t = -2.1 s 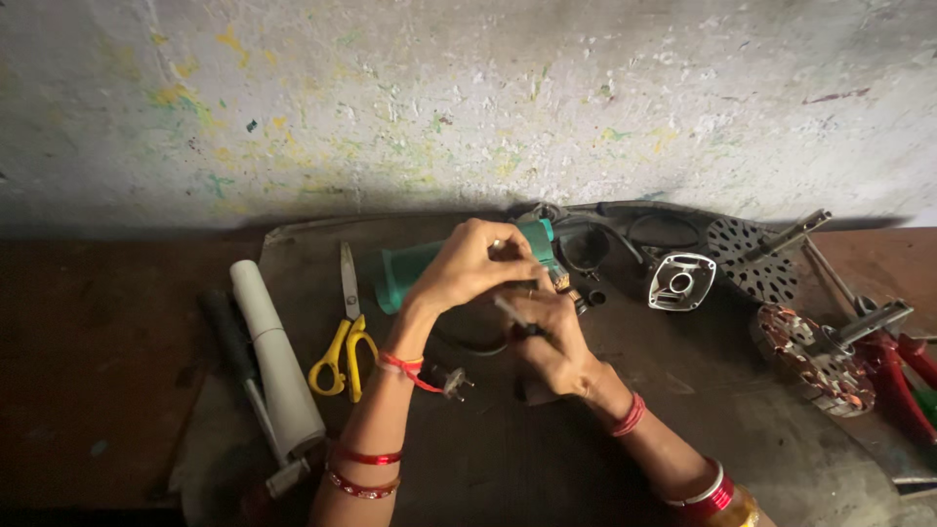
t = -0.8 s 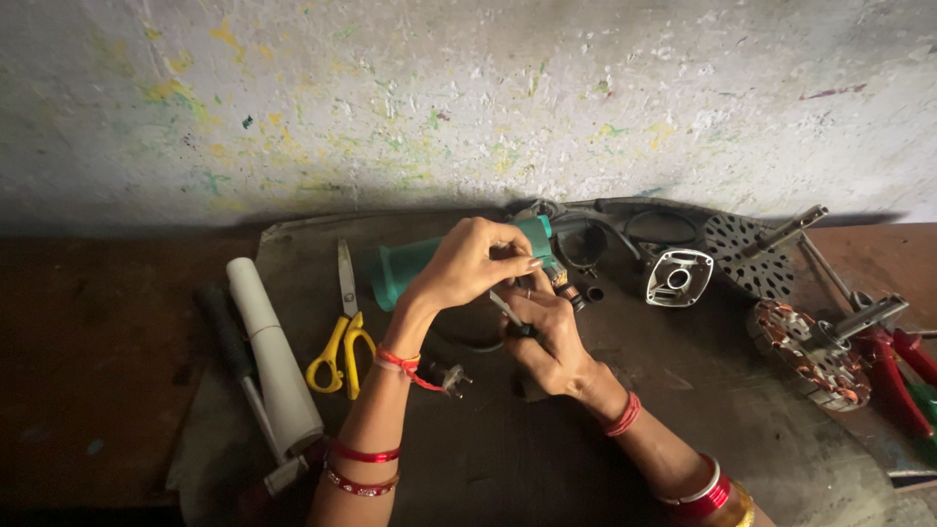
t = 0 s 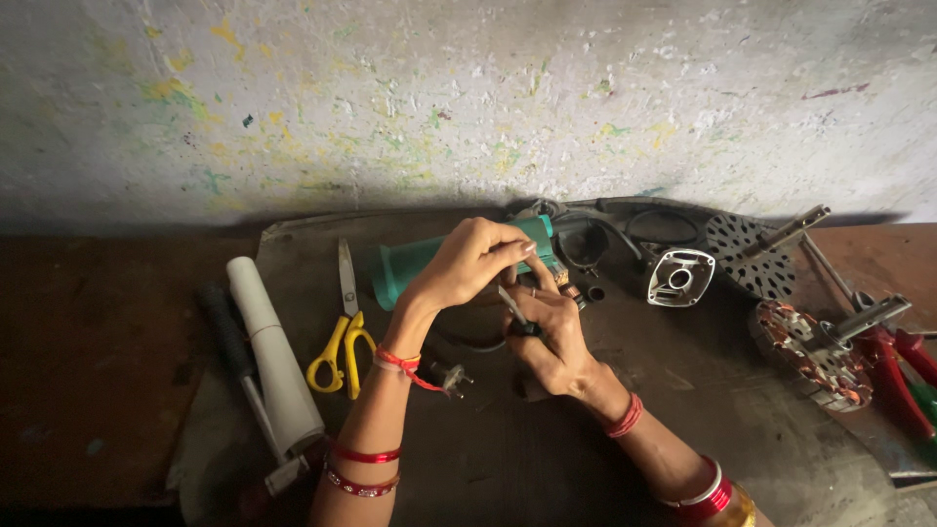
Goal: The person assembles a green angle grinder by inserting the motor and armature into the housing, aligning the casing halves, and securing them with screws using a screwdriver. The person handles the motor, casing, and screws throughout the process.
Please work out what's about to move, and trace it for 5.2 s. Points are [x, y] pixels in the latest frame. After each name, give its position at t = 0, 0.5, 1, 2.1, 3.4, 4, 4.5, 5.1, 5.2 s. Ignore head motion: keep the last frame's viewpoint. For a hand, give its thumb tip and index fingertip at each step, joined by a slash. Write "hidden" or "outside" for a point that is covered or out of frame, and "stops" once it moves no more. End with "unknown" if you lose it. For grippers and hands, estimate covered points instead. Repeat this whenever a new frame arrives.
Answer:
green angle grinder body: [447, 261] [448, 260] [448, 260] [472, 253] [489, 256] stops
green-handled screwdriver: [526, 326] [539, 317] [537, 322] [572, 249] [679, 213] [681, 214] [660, 214] [656, 218] [672, 218]
left hand: [530, 249]/[526, 261] [533, 264]/[529, 255] [532, 263]/[530, 258] [473, 289]/[466, 204] [489, 294]/[470, 252] [488, 296]/[472, 247] [489, 295]/[474, 250] [499, 291]/[491, 225] [495, 287]/[492, 225]
right hand: [519, 338]/[520, 338] [534, 334]/[528, 330] [526, 333]/[527, 334] [552, 255]/[552, 239] [682, 205]/[678, 199] [673, 211]/[677, 200] [651, 213]/[654, 196] [649, 213]/[655, 197] [665, 211]/[672, 195]

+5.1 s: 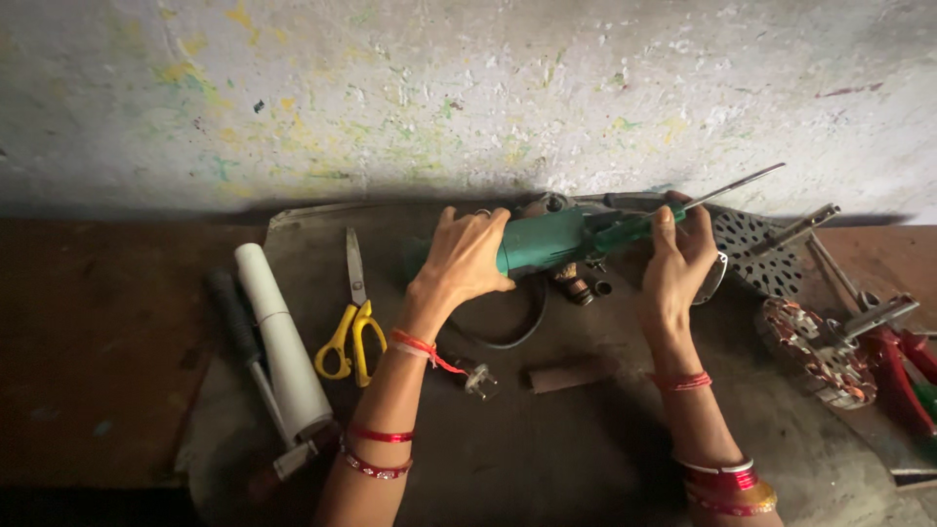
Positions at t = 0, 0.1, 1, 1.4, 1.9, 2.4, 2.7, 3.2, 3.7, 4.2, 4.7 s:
green angle grinder body: [505, 246] [506, 246] [488, 210] [461, 230] [462, 235] [459, 231] [445, 212] [461, 224] [460, 221] [437, 217] [438, 216]
green-handled screwdriver: [671, 214] [686, 214] [623, 238] [597, 259] [602, 270] [618, 279] stops
black power cord with plug: [502, 346] [502, 346] [503, 35] [255, 136] [261, 155] [263, 152] [271, 162] [306, 176] [363, 169] [323, 182] [324, 180]
left hand: [510, 284]/[503, 218] [506, 280]/[505, 218] [471, 182]/[491, 189] [418, 200]/[444, 202] [414, 214]/[452, 204] [411, 210]/[452, 201] [381, 189]/[427, 175] [396, 204]/[448, 188] [391, 207]/[452, 182] [373, 204]/[432, 178] [371, 208]/[425, 178]
right hand: [663, 208]/[670, 192] [680, 207]/[688, 191] [616, 243]/[615, 232] [582, 273]/[597, 246] [602, 283]/[599, 260] [542, 272]/[560, 236] [536, 290]/[552, 240] [529, 238]/[531, 215] [512, 216]/[515, 200] [491, 305]/[502, 280] [485, 267]/[490, 250]

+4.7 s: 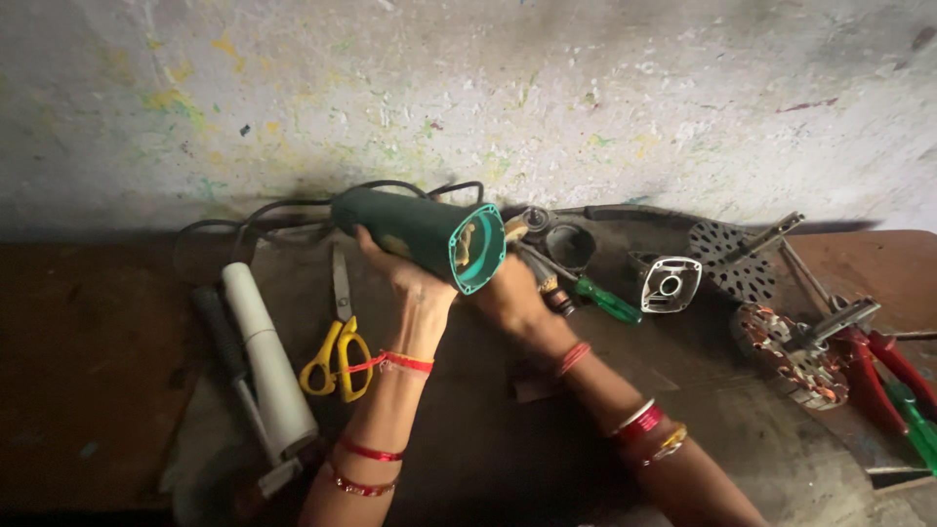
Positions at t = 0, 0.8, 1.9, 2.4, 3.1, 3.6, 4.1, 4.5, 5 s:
green angle grinder body: [420, 234] [432, 250] [449, 260] [443, 269] [441, 272] [438, 266] [438, 271] [430, 270] [430, 268]
green-handled screwdriver: [584, 287] [584, 287] [584, 287] hidden hidden [602, 264] [615, 300] stops
motor armature with fan: [536, 266] [536, 266] [536, 266] [536, 266] [536, 266] [536, 266] [531, 245] [528, 243] [572, 257]
black power cord with plug: [307, 202] [337, 193] stops
left hand: [354, 228]/[407, 198] [377, 236]/[424, 221] [482, 229]/[469, 176] [485, 328]/[500, 253] [490, 327]/[494, 253] [486, 323]/[489, 249] [496, 318]/[493, 250] [482, 317]/[482, 250] [481, 314]/[482, 244]
right hand: [468, 284]/[473, 267] [514, 310]/[522, 305] [489, 302]/[509, 243] [555, 279]/[553, 239] [565, 273]/[567, 256] [597, 252]/[597, 244] [514, 241]/[528, 235] [511, 260]/[528, 237] [545, 248]/[581, 196]

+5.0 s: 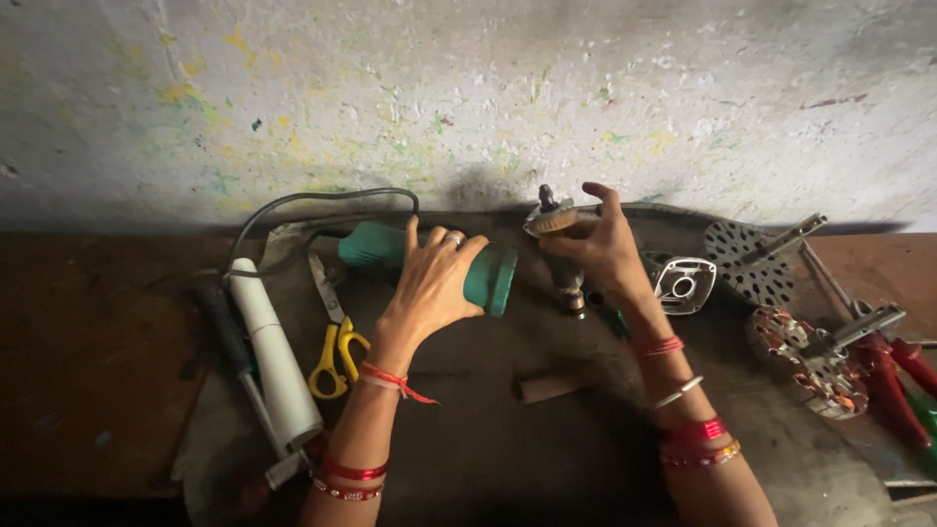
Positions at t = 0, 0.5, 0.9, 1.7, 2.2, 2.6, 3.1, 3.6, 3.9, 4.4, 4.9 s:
green angle grinder body: [429, 263] [429, 261] [428, 257] [441, 236] [447, 238] [444, 242] [428, 256] [430, 262] stops
motor armature with fan: [562, 255] [592, 255] [594, 263] [625, 256] [578, 222] [525, 224] [520, 233] [527, 256] stops
left hand: [481, 311]/[482, 240] [478, 311]/[481, 240] [479, 295]/[479, 232] [489, 256]/[444, 203] [498, 261]/[453, 205] [492, 265]/[462, 208] [495, 271]/[470, 214] [494, 295]/[485, 229] stops
right hand: [546, 244]/[585, 191] [595, 236]/[597, 203] [588, 252]/[593, 189] [622, 226]/[636, 195] [629, 185]/[619, 174] [556, 209]/[575, 174] [533, 232]/[542, 184] [521, 288]/[517, 229] [536, 291]/[528, 228] [559, 278]/[554, 252] [572, 243]/[573, 218]

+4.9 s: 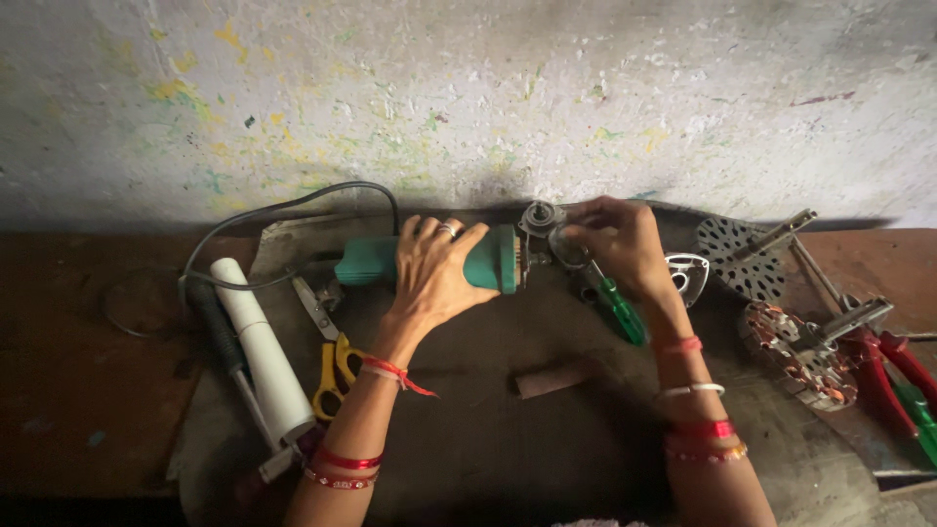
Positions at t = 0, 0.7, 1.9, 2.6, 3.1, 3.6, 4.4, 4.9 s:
silver metal gear housing: [685, 278] [685, 278] hidden [669, 280] [659, 296] [565, 256] [551, 260] [552, 262]
left hand: [494, 293]/[483, 227] [486, 286]/[479, 219] [493, 295]/[476, 228] [491, 296]/[472, 229] [488, 298]/[481, 222] [491, 299]/[484, 226] [503, 312]/[490, 219] [498, 306]/[487, 232]
right hand: [572, 240]/[573, 215] [551, 274]/[542, 236] [668, 214]/[665, 209] [655, 286]/[689, 239] [650, 273]/[669, 262] [586, 235]/[571, 236] [559, 261]/[567, 241] [542, 295]/[550, 238]

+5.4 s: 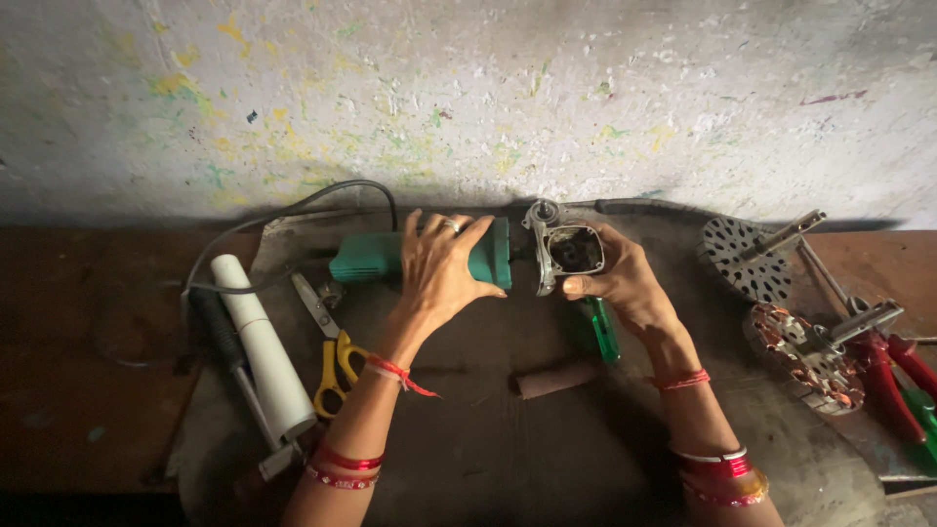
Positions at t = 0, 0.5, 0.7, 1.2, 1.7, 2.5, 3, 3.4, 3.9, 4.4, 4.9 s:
silver metal gear housing: [568, 252] [580, 244] [563, 243] [544, 247] [545, 249] [549, 261] stops
right hand: [563, 287]/[567, 227] [595, 262]/[583, 214] [558, 271]/[568, 214] [534, 277]/[549, 218] [531, 279]/[542, 220] [554, 265]/[599, 208] [769, 237]/[683, 245] [721, 257]/[624, 252] [633, 217]/[650, 209] [616, 230]/[647, 231] [625, 236]/[647, 226]

